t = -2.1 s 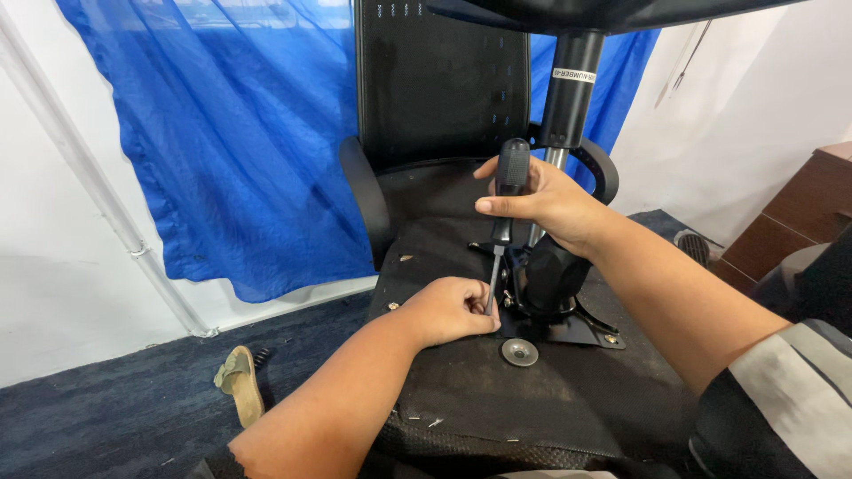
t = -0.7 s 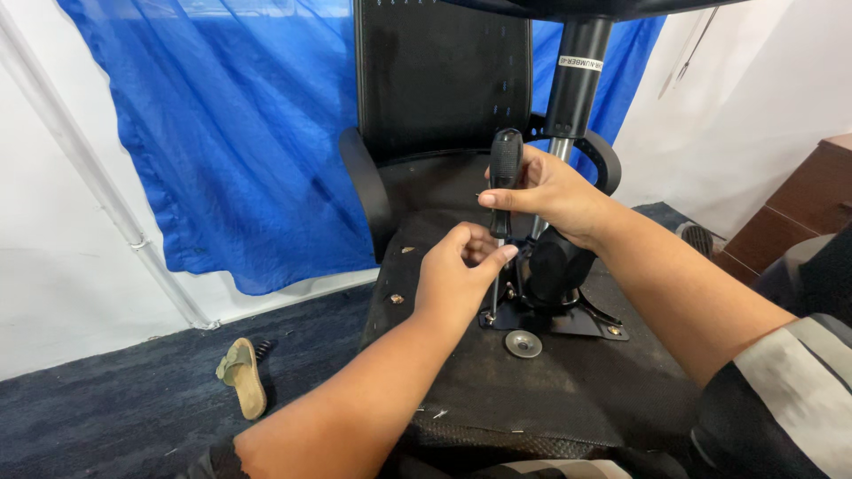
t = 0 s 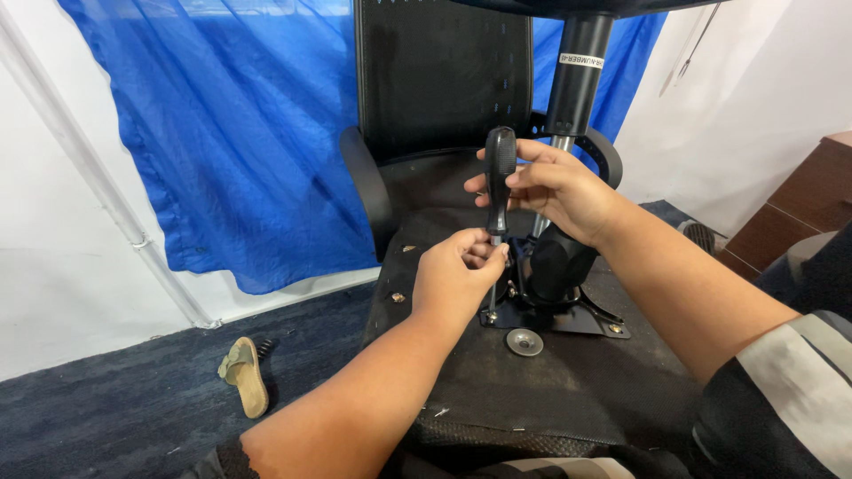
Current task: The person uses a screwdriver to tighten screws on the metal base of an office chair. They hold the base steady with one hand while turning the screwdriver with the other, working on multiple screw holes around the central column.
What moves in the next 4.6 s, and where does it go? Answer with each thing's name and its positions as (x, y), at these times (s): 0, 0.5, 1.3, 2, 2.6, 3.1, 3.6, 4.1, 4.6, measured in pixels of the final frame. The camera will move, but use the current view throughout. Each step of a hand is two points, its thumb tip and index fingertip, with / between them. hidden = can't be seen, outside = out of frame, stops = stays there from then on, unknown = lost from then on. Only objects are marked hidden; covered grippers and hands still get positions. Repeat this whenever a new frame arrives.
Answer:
left hand: (508, 252)/(500, 245) (511, 249)/(490, 232) (511, 252)/(487, 213) (509, 259)/(496, 225) (502, 253)/(489, 221) (502, 251)/(486, 215) (501, 248)/(484, 220) (503, 252)/(481, 225) (500, 254)/(485, 229)
right hand: (516, 179)/(481, 156) (494, 183)/(489, 159) (493, 186)/(483, 167) (491, 180)/(484, 167) (514, 193)/(477, 160) (488, 203)/(477, 178) (493, 198)/(477, 174) (498, 194)/(477, 170) (490, 192)/(474, 181)

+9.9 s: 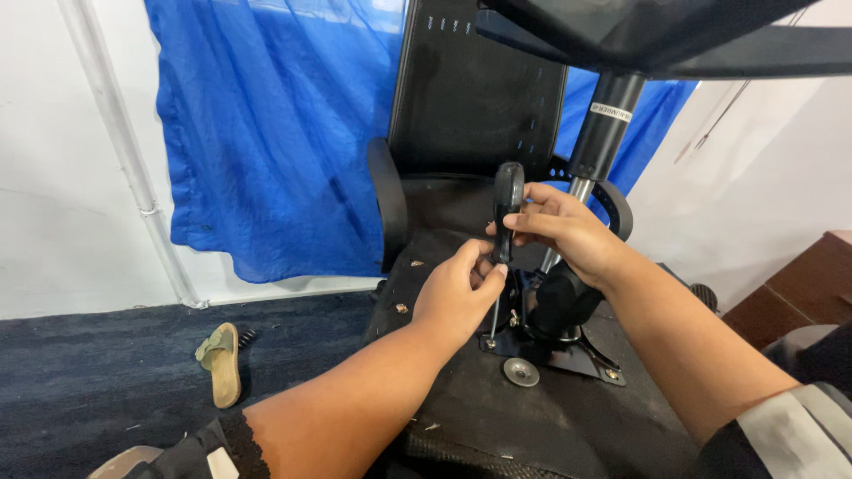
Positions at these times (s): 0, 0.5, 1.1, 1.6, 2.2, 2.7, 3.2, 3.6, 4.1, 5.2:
left hand: (506, 271)/(496, 257) (505, 271)/(495, 256) (515, 279)/(497, 260) (514, 287)/(505, 280) (515, 284)/(506, 282) (516, 288)/(500, 284) (513, 296)/(503, 284) (514, 293)/(506, 289) (511, 294)/(509, 288) (512, 297)/(515, 294)
right hand: (508, 218)/(499, 207) (509, 217)/(501, 206) (506, 222)/(502, 201) (501, 228)/(499, 208) (504, 225)/(504, 210) (513, 222)/(507, 202) (505, 234)/(503, 208) (504, 237)/(500, 195) (516, 232)/(501, 202) (532, 240)/(508, 211)

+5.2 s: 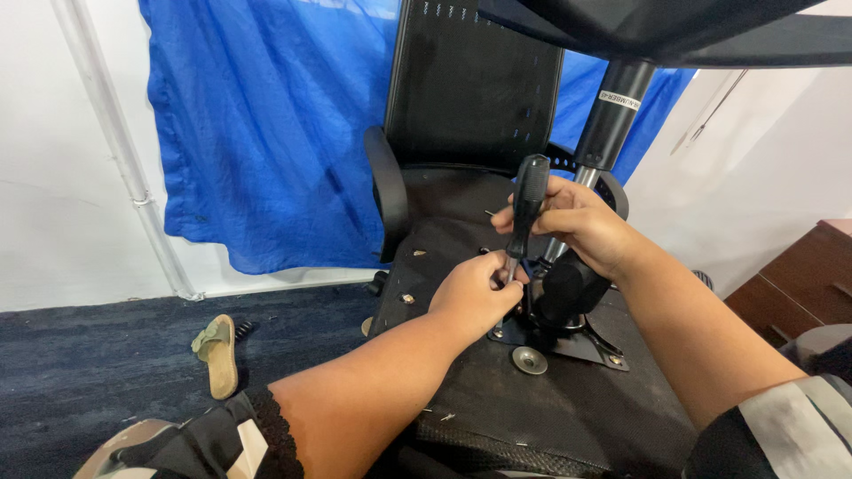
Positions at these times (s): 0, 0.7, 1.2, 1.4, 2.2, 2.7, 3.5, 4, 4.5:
left hand: (519, 286)/(521, 283) (523, 253)/(507, 239) (521, 252)/(507, 248) (516, 250)/(506, 246) (506, 243)/(509, 246) (527, 256)/(505, 256) (521, 253)/(502, 256) (509, 245)/(511, 251) (510, 248)/(512, 260)
right hand: (539, 229)/(514, 200) (533, 226)/(510, 197) (513, 223)/(508, 192) (529, 203)/(511, 193) (530, 206)/(515, 182) (521, 212)/(515, 190) (533, 196)/(519, 185) (534, 194)/(514, 191) (526, 198)/(504, 185)

